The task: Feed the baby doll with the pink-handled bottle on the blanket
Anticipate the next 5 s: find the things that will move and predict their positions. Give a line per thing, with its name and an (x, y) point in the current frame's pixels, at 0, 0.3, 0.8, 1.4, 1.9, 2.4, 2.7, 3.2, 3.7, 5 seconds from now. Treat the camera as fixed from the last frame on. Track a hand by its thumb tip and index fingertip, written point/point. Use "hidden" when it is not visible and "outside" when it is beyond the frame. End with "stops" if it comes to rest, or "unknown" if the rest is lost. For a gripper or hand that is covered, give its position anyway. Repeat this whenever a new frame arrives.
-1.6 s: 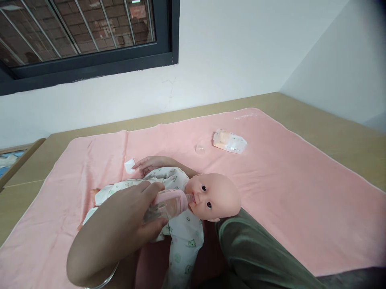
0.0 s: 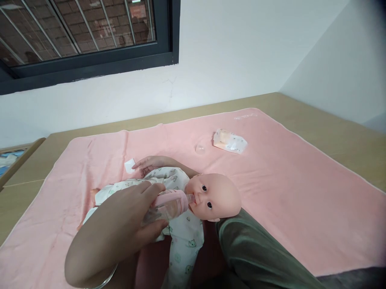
right hand: (137, 169)/(133, 171) (137, 168)/(136, 172) (148, 169)/(139, 175) (147, 169)/(139, 175) (147, 170)/(139, 175) (148, 169)/(140, 175) (147, 169)/(140, 175) (148, 171)/(140, 175) (149, 171)/(141, 176) (138, 169)/(133, 170)

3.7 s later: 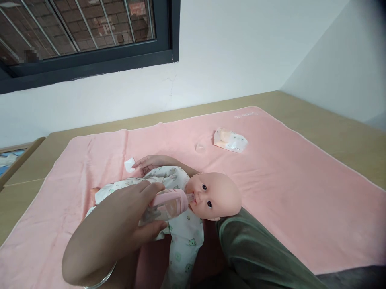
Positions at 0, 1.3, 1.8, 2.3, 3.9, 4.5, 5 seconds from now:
left hand: (159, 212)/(164, 190) (158, 209)/(164, 187) (156, 210)/(163, 186) (158, 208)/(164, 186) (158, 208)/(172, 203) (153, 213)/(171, 208) (154, 211)/(170, 198)
right hand: (148, 170)/(140, 175) (138, 168)/(133, 169) stops

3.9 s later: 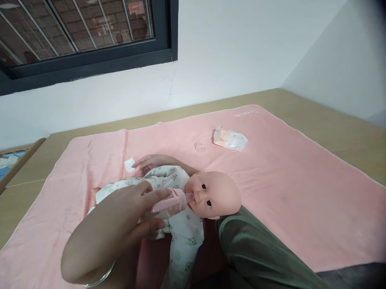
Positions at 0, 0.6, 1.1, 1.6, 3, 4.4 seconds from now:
left hand: (158, 207)/(171, 202) (153, 212)/(171, 207) (153, 210)/(170, 197) (155, 212)/(173, 187) (159, 210)/(170, 178) (159, 210)/(168, 182)

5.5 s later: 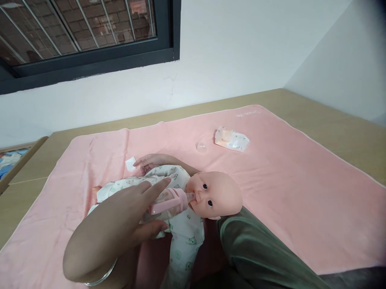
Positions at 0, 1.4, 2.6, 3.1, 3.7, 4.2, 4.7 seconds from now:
right hand: (138, 166)/(136, 168) (142, 165)/(141, 170) (142, 164)/(140, 170) (143, 166)/(140, 172) (149, 167)/(139, 171) stops

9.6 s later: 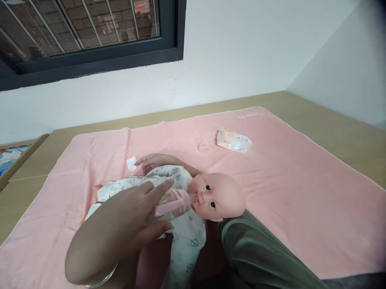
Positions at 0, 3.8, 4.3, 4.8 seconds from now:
left hand: (161, 217)/(172, 183) (164, 211)/(167, 198) (164, 212)/(168, 196) (163, 211)/(170, 187)
right hand: (150, 169)/(144, 174) (141, 163)/(141, 170) (144, 164)/(144, 170) (144, 166)/(142, 169)

